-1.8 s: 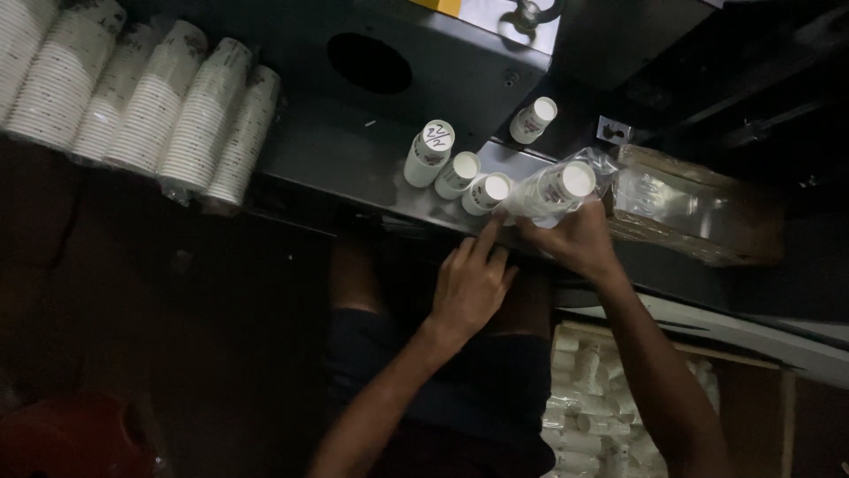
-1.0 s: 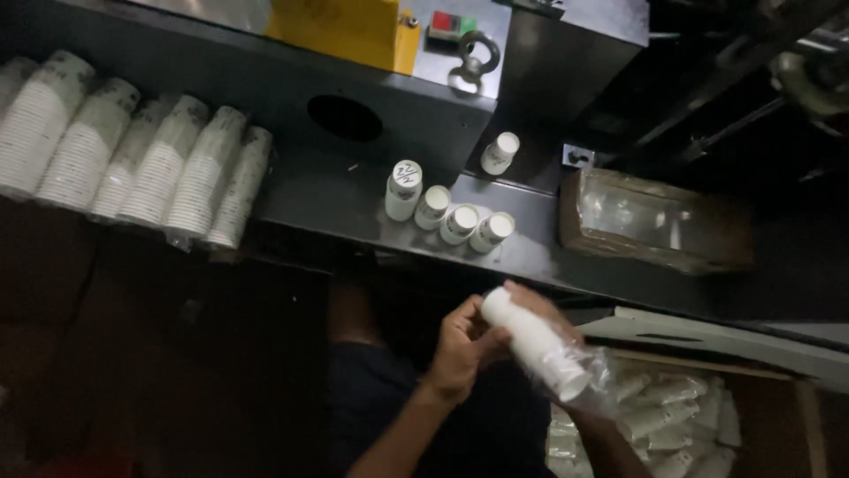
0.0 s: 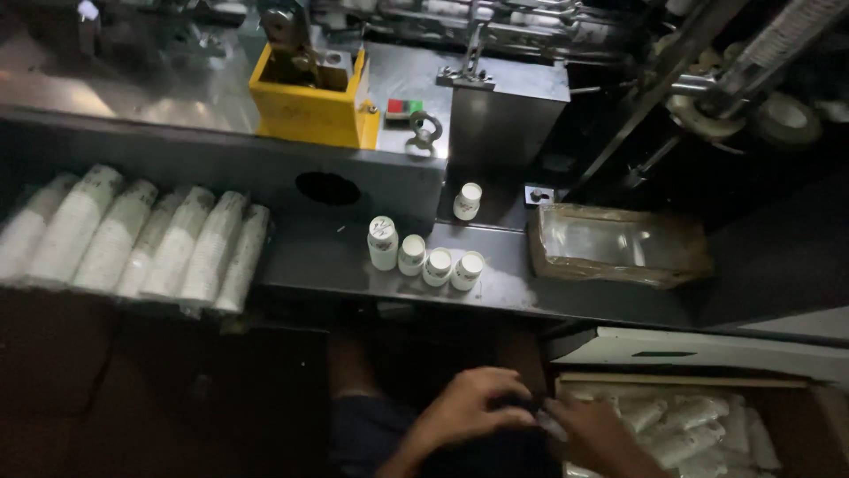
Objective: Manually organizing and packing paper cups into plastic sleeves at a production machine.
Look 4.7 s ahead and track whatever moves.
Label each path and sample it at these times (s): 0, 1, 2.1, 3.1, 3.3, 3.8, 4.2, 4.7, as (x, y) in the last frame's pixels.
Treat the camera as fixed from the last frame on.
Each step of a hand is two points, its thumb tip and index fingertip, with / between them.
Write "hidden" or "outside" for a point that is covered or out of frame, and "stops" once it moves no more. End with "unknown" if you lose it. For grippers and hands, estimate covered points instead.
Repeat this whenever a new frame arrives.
short stack of paper cups: (436, 267) (436, 267) (436, 267) (474, 283) (520, 348) (541, 365) hidden hidden
clear plastic sleeve: hidden hidden (489, 323) (504, 278) (543, 360) (544, 366) hidden hidden
sleeved stack of paper cups: (212, 248) (212, 248) (212, 248) (212, 248) (212, 248) (212, 248) (200, 246) (198, 277)
left hand: (523, 427)/(523, 404) (449, 380)/(445, 359) (466, 301)/(471, 317) (440, 292)/(436, 291) (466, 326)/(486, 310) (493, 364)/(488, 348) (215, 282)/(191, 300) (187, 328)/(189, 329)
right hand: (539, 440)/(538, 406) (513, 265)/(517, 240) (519, 332)/(508, 319) (482, 292)/(483, 282) (481, 300)/(477, 295) (553, 369)/(543, 352) (491, 371)/(482, 352) (414, 380)/(409, 340)

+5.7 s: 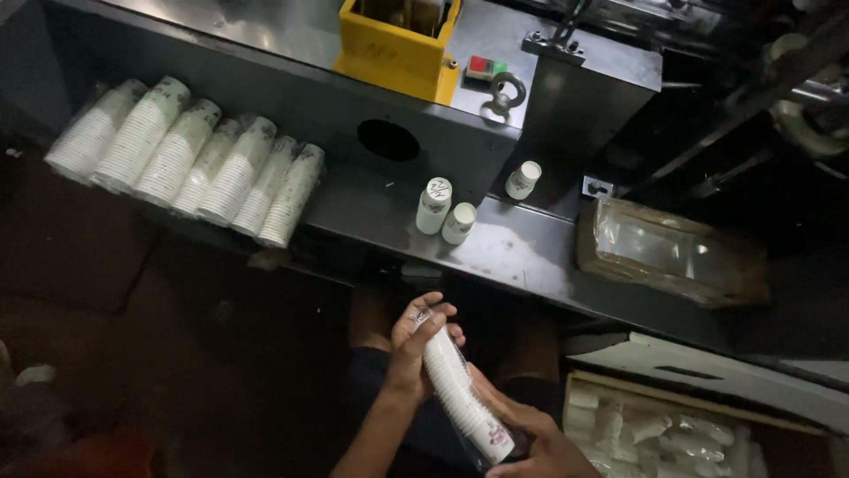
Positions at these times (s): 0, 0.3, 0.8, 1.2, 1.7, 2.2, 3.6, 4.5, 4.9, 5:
sleeved stack of paper cups: (460, 388) (456, 360) (473, 329) (529, 279) (527, 226) (516, 231) (531, 365) hidden hidden hidden
left hand: (439, 316)/(438, 296) (438, 311)/(434, 280) (409, 290)/(429, 263) (470, 296)/(478, 282) (480, 289)/(478, 278) (496, 298)/(489, 286) (491, 332)/(502, 334) (530, 382)/(523, 367) (226, 201)/(203, 211) (212, 191)/(202, 202)
right hand: (484, 472)/(475, 386) (504, 436)/(495, 402) (533, 374)/(545, 378) (532, 316)/(557, 265) (497, 262)/(502, 239) (494, 263)/(493, 241) (521, 357)/(521, 309) (538, 388)/(543, 360) (536, 390)/(531, 369) (524, 383)/(518, 361)

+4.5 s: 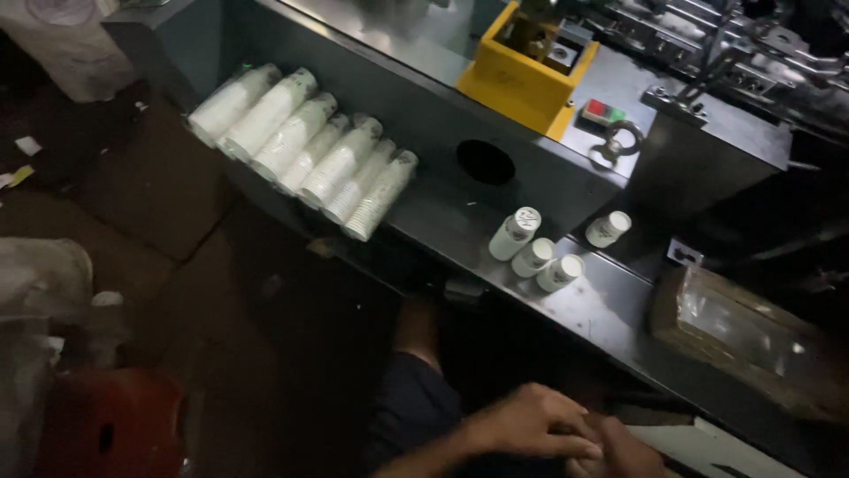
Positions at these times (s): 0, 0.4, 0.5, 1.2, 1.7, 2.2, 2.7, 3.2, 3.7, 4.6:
sleeved stack of paper cups: (341, 162) (341, 153) (337, 157) outside outside (607, 408) (629, 329) (612, 289) (613, 291) (674, 364)
left hand: (583, 435)/(578, 418) (329, 187)/(306, 191) (319, 176)/(307, 183) (504, 461)/(504, 430) outside/(519, 457) (558, 433)/(564, 380) (579, 366)/(568, 304) (576, 368)/(575, 346) (575, 367)/(567, 344) (578, 389)/(576, 351)
right hand: (578, 447)/(590, 419) (570, 450)/(570, 426) (559, 438)/(558, 413) (500, 444)/(495, 415) outside (610, 424)/(613, 401) (599, 349)/(623, 321) (586, 313)/(604, 288) (584, 318)/(600, 291) (599, 371)/(621, 336)

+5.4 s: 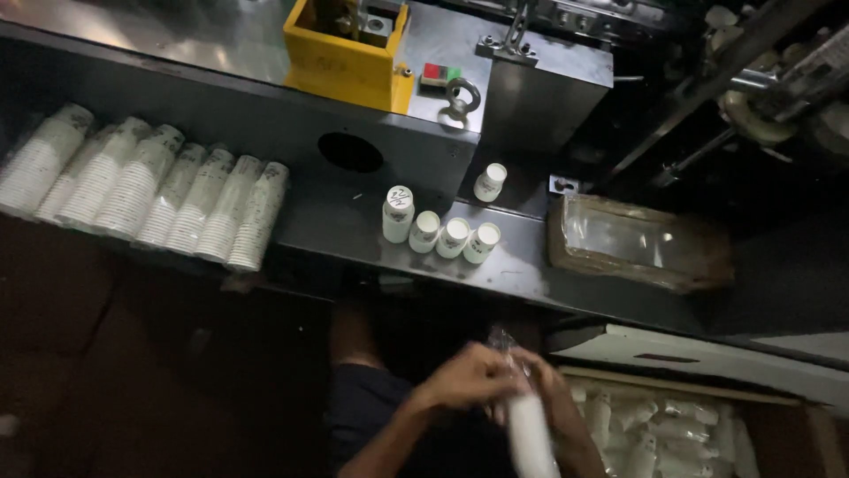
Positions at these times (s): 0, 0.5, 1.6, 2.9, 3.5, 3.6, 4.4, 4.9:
short stack of paper cups: (454, 238) (454, 238) (454, 238) (454, 238) (465, 254) (475, 267) (550, 361) hidden
clear plastic sleeve: hidden hidden (580, 231) (486, 362) (493, 240) (496, 253) (547, 358) hidden
left hand: (516, 377)/(521, 385) (508, 375)/(504, 359) (454, 377)/(451, 355) (485, 341)/(476, 349) (447, 260)/(441, 263) (451, 271)/(445, 273) (506, 320)/(497, 314) (401, 271)/(375, 241)
right hand: (519, 374)/(509, 358) (578, 430)/(572, 407) (585, 231)/(588, 223) (501, 354)/(497, 360) (476, 263)/(478, 240) (486, 271)/(487, 249) (545, 376)/(544, 343) (413, 257)/(427, 213)

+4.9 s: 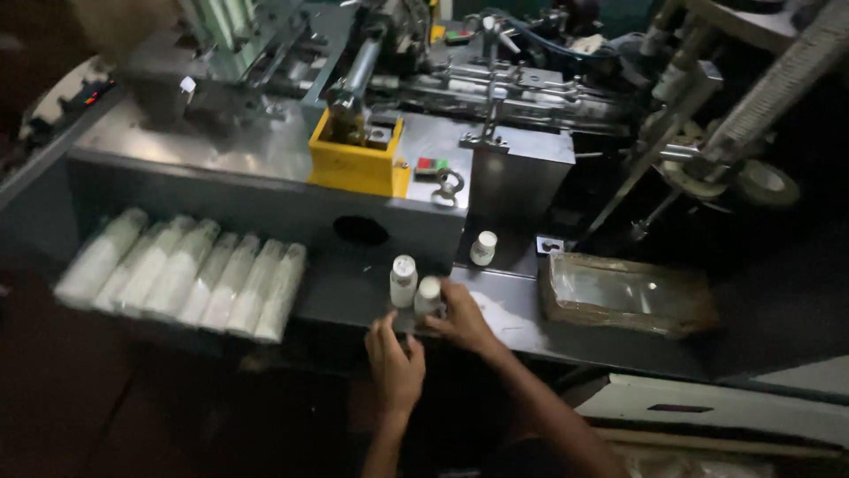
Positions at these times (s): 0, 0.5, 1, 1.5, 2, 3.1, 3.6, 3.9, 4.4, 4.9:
short stack of paper cups: (428, 297) (352, 293) stops
short stack of paper cups: (484, 247) (487, 250) (456, 289) (445, 303) stops
tall stack of paper cups: hidden hidden hidden outside (528, 179) (450, 356) (462, 351) (482, 328) (463, 354) (474, 347)
left hand: (414, 337)/(388, 310) (374, 300)/(351, 289) (410, 320)/(377, 300) (434, 287)/(417, 265) (400, 304)/(345, 244) (473, 378)/(451, 353) (485, 373)/(463, 344) (472, 363)/(455, 323) (482, 371)/(467, 336) (496, 365)/(475, 329)
right hand: (424, 323)/(434, 282) (480, 264)/(504, 233) (464, 303)/(470, 266) outside (575, 267)/(570, 206) (456, 316)/(456, 292) (460, 302)/(463, 270) (469, 367)/(469, 338) (481, 325)/(479, 290) (511, 299)/(513, 276)

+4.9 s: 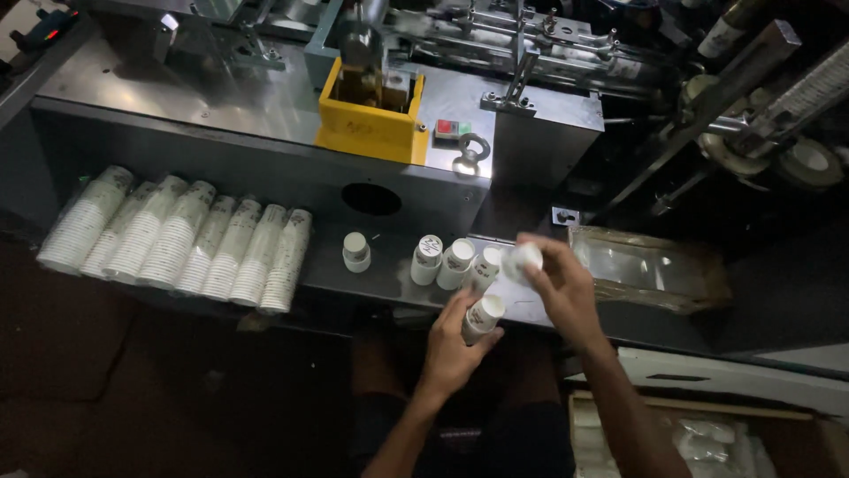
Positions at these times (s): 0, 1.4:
tall stack of paper cups: (483, 317) (493, 280)
left hand: (503, 334)/(482, 297) (443, 321)/(437, 290)

